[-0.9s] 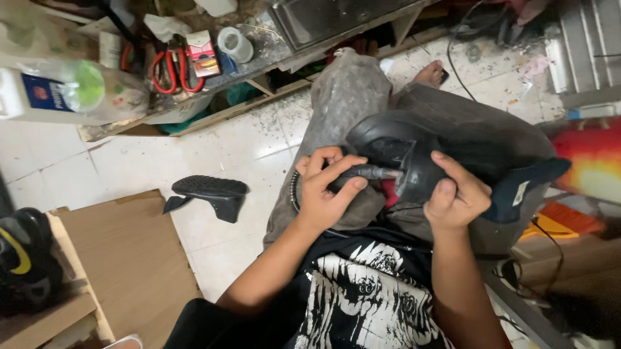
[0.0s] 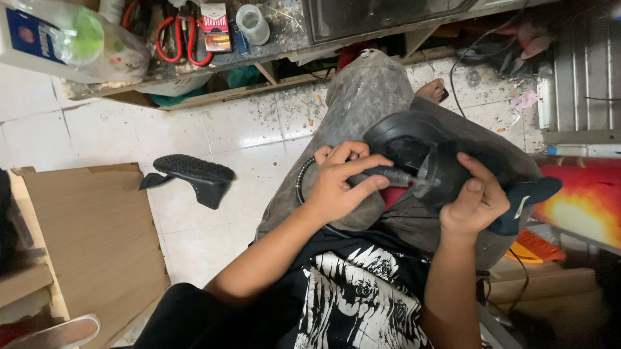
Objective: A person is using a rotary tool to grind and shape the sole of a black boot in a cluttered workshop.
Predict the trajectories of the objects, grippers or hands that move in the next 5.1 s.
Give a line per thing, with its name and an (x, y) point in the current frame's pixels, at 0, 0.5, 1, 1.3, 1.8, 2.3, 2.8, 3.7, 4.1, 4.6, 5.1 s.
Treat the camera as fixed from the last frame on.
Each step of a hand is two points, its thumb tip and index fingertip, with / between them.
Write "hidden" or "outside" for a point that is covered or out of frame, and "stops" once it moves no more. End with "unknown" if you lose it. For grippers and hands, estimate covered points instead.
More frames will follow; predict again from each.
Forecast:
black rotary tool handpiece with flexible shaft: (377, 174) (378, 173) (379, 166) (381, 162) (382, 163) stops
left hand: (386, 179)/(390, 162) (386, 177)/(390, 163) (388, 171)/(391, 158) (389, 171)/(392, 156) (392, 175)/(392, 152) (395, 174)/(394, 151) (395, 172)/(394, 150) (396, 172)/(395, 151) (397, 171)/(394, 149) (394, 171)/(394, 154) (395, 171)/(395, 157)
right hand: (476, 181)/(466, 157) (476, 181)/(464, 159) (476, 179)/(464, 157) (476, 179)/(465, 156) (472, 180)/(457, 162) (472, 181)/(457, 161) (472, 177)/(458, 157) (474, 176)/(458, 155) (473, 176)/(459, 155) (485, 167)/(466, 151) (487, 162)/(470, 146)

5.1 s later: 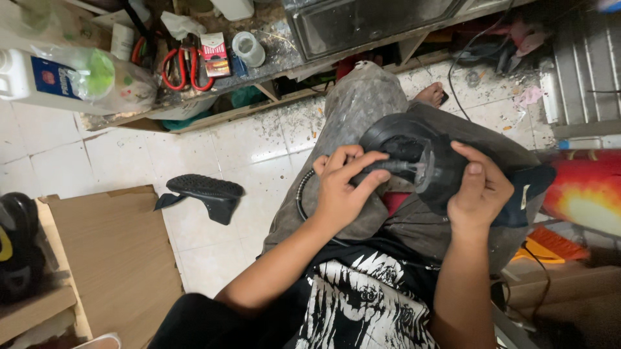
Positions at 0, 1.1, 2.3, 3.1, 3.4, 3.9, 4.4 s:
black heeled boot: (456, 165) (459, 163) (456, 167) (456, 167) (456, 169) (456, 166) (444, 195)
black rotary tool handpiece with flexible shaft: (377, 167) (380, 165) (377, 165) (378, 162) (377, 166) (376, 163) (345, 199)
left hand: (387, 176)/(386, 162) (389, 173)/(388, 158) (388, 171)/(386, 155) (387, 171)/(384, 155) (388, 173)/(382, 153) (389, 175)/(383, 155) (352, 206)/(351, 184)
right hand: (476, 161)/(460, 147) (477, 160)/(461, 146) (474, 166)/(459, 150) (472, 170)/(457, 152) (471, 169)/(453, 154) (471, 170)/(454, 155) (421, 229)/(446, 221)

